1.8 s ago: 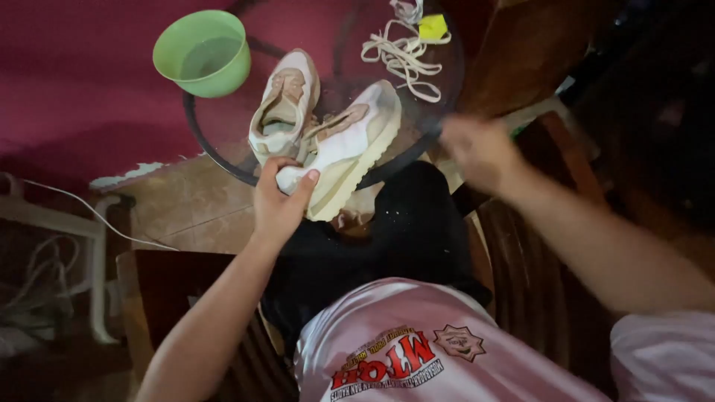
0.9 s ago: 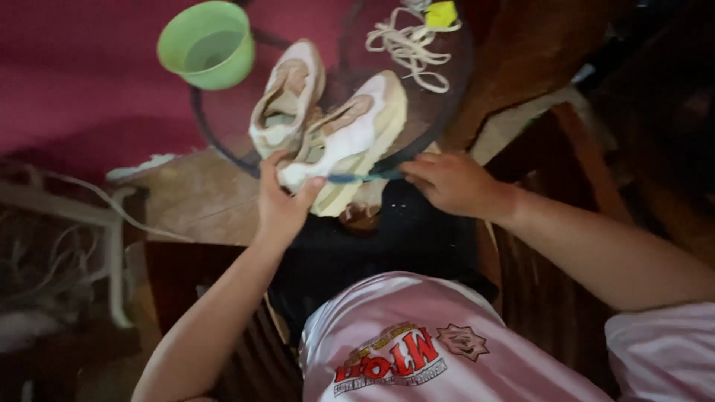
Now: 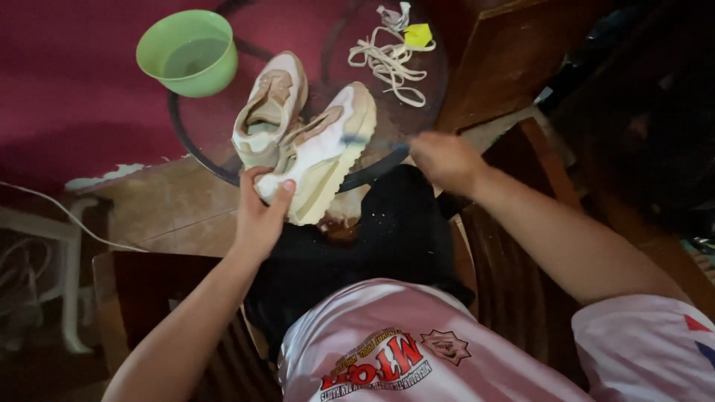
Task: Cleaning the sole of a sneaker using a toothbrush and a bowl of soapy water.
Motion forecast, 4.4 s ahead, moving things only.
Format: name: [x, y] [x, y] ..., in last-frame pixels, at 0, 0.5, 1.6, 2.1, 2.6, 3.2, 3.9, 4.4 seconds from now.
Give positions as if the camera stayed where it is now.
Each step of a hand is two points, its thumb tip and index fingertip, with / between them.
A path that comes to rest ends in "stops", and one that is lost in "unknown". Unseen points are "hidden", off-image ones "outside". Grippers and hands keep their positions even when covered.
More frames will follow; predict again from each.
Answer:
white and beige sneaker: [324, 153] [325, 155] [329, 160] [338, 166] [335, 165] stops
blue toothbrush: [378, 143] [395, 113] [388, 137] [402, 116] [406, 114] [402, 111] [397, 132] [372, 138]
left hand: [290, 182]/[267, 169] [294, 184]/[268, 165] [302, 185]/[273, 163] [312, 193]/[281, 162] [309, 198]/[279, 166] stops
right hand: [414, 153]/[413, 155] [423, 142]/[423, 144] [424, 149]/[414, 136] [438, 131]/[429, 123] [444, 129]/[433, 122] [431, 123]/[427, 123] [435, 144]/[430, 141] [407, 154]/[408, 155]

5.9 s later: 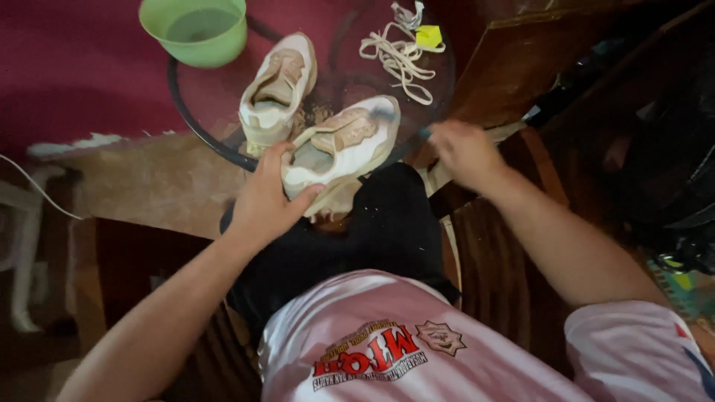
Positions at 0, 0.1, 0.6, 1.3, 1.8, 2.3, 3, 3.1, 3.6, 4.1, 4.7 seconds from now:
white and beige sneaker: [342, 151] [342, 149] [346, 150] [346, 150] [341, 148] [350, 145] [347, 140] [346, 136] [346, 140] [352, 153] [356, 152]
blue toothbrush: [402, 123] [387, 152] [420, 107] [413, 108] [369, 154] [387, 143] [394, 139] [375, 158] [390, 115] [375, 159] [381, 144]
left hand: [320, 186]/[290, 146] [320, 185]/[292, 147] [320, 186]/[293, 147] [322, 190]/[292, 149] [316, 176]/[294, 142] [326, 188]/[305, 157] [333, 201]/[316, 160] [328, 199]/[310, 155] [341, 209]/[318, 156] [349, 224]/[328, 176] [353, 223]/[337, 179]
right hand: [434, 142]/[432, 138] [425, 162]/[415, 159] [447, 125]/[445, 127] [437, 128]/[434, 126] [401, 166]/[396, 163] [420, 151]/[410, 149] [421, 152]/[414, 143] [416, 165]/[405, 157] [426, 141]/[415, 129] [424, 171]/[410, 159] [423, 158]/[412, 150]

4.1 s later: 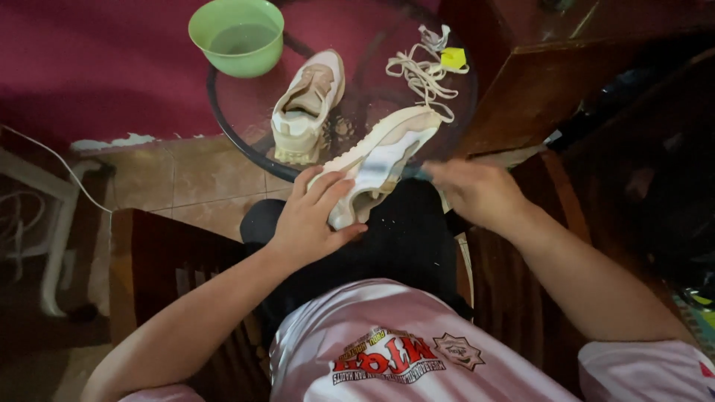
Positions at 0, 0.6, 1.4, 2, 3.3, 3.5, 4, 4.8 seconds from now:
white and beige sneaker: [375, 163] [379, 162] [376, 151] [380, 155] [380, 158] [380, 155] [377, 145] [367, 164]
blue toothbrush: [397, 171] [403, 156] [396, 159] [460, 107] [440, 111] [407, 138] [448, 108] [440, 120]
left hand: [368, 231]/[351, 183] [371, 229]/[359, 186] [353, 202]/[341, 164] [366, 219]/[351, 174] [369, 222]/[359, 180] [366, 220]/[355, 177] [350, 192]/[347, 158] [342, 187]/[320, 148]
right hand: [443, 185]/[431, 172] [444, 172]/[433, 164] [433, 171]/[420, 164] [493, 128]/[483, 123] [478, 146]/[462, 119] [449, 157]/[426, 140] [473, 132]/[462, 118] [462, 140]/[457, 130]

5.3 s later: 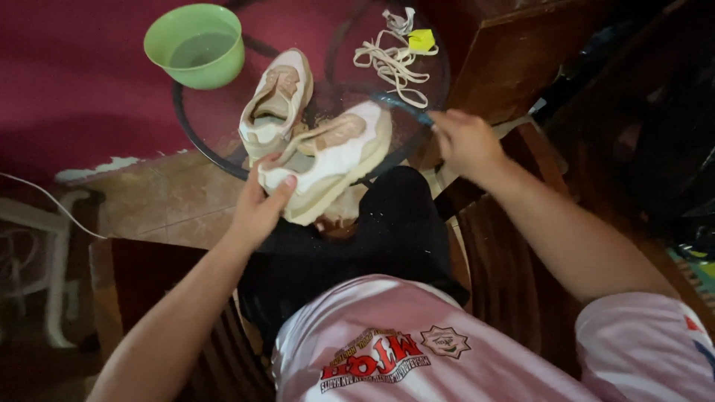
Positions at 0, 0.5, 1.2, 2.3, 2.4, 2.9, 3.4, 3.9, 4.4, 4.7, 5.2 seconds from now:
blue toothbrush: [404, 107] [381, 136] [388, 108] [354, 143] [355, 142] [335, 181] [366, 138] [347, 190] [356, 183] [351, 197] [377, 139]
left hand: [290, 177]/[277, 153] [275, 173]/[269, 156] [283, 171]/[278, 161] [287, 180]/[294, 177] [290, 180]/[298, 178] [288, 178]/[297, 176] [287, 177]/[296, 175] [286, 177]/[297, 176] [277, 173]/[292, 172] [280, 172]/[293, 172] [293, 178]/[297, 172]
right hand: [434, 130]/[426, 123] [423, 157]/[405, 140] [416, 135]/[404, 116] [411, 165]/[382, 159] [405, 170]/[381, 152] [394, 190]/[364, 177] [407, 162]/[384, 143] [394, 192]/[376, 184] [400, 187]/[392, 188] [392, 199]/[383, 188] [403, 159]/[398, 154]

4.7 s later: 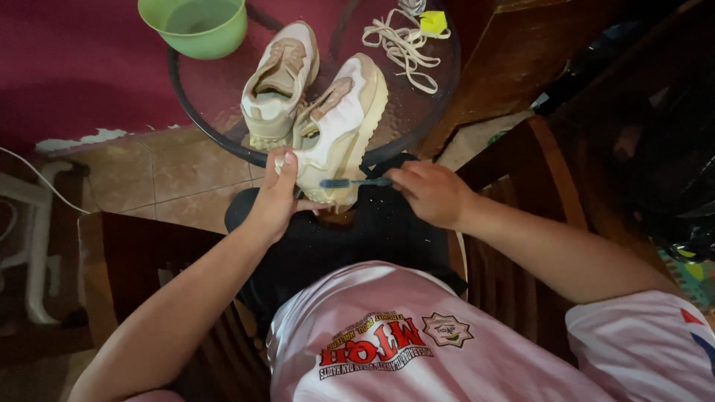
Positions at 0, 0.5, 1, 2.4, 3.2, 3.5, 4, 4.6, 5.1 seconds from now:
blue toothbrush: [356, 182] [386, 122] [371, 152] [392, 135] [384, 137] [367, 171] [371, 157] [418, 84] [379, 131]
left hand: [287, 151]/[299, 152] [300, 158]/[303, 152] [301, 159]/[302, 150] [300, 158]/[302, 152] [303, 159]/[304, 153] [301, 161]/[303, 154] [295, 157]/[299, 150] [296, 156]/[301, 151] [303, 158]/[303, 150]
right hand: [397, 186]/[389, 173] [412, 145]/[407, 140] [408, 171]/[400, 169] [426, 153]/[420, 146] [427, 144]/[415, 137] [421, 156]/[400, 146] [416, 152]/[400, 151] [441, 109]/[433, 100] [412, 155]/[408, 126]

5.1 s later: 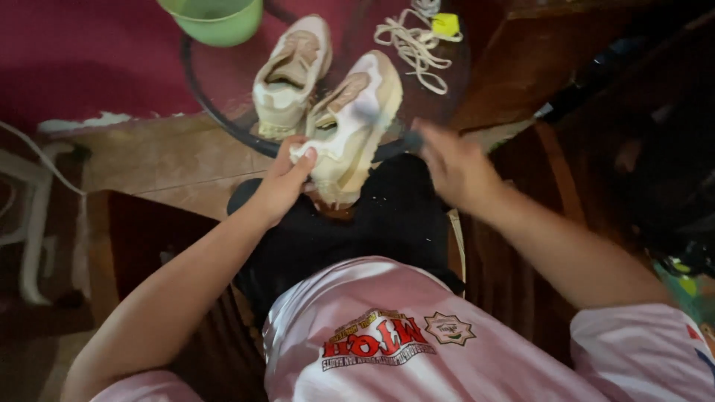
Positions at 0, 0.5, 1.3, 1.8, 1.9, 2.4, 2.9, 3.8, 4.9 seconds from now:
blue toothbrush: [389, 126] [349, 180] [373, 185] [390, 164] [412, 127] [407, 116] [414, 117] [418, 122] [419, 122]
left hand: [312, 147]/[312, 140] [309, 145]/[314, 144] [324, 165]/[312, 149] [324, 167]/[313, 152] [326, 165]/[315, 152] [326, 167]/[312, 148] [316, 169]/[309, 161] [302, 154]/[287, 151] [305, 158]/[289, 156]
right hand: [420, 152]/[417, 122] [410, 180]/[383, 173] [426, 178]/[405, 175] [436, 152]/[421, 143] [461, 124]/[440, 120] [457, 127]/[436, 111] [457, 122]/[435, 112] [449, 122]/[437, 113] [451, 124]/[437, 114]

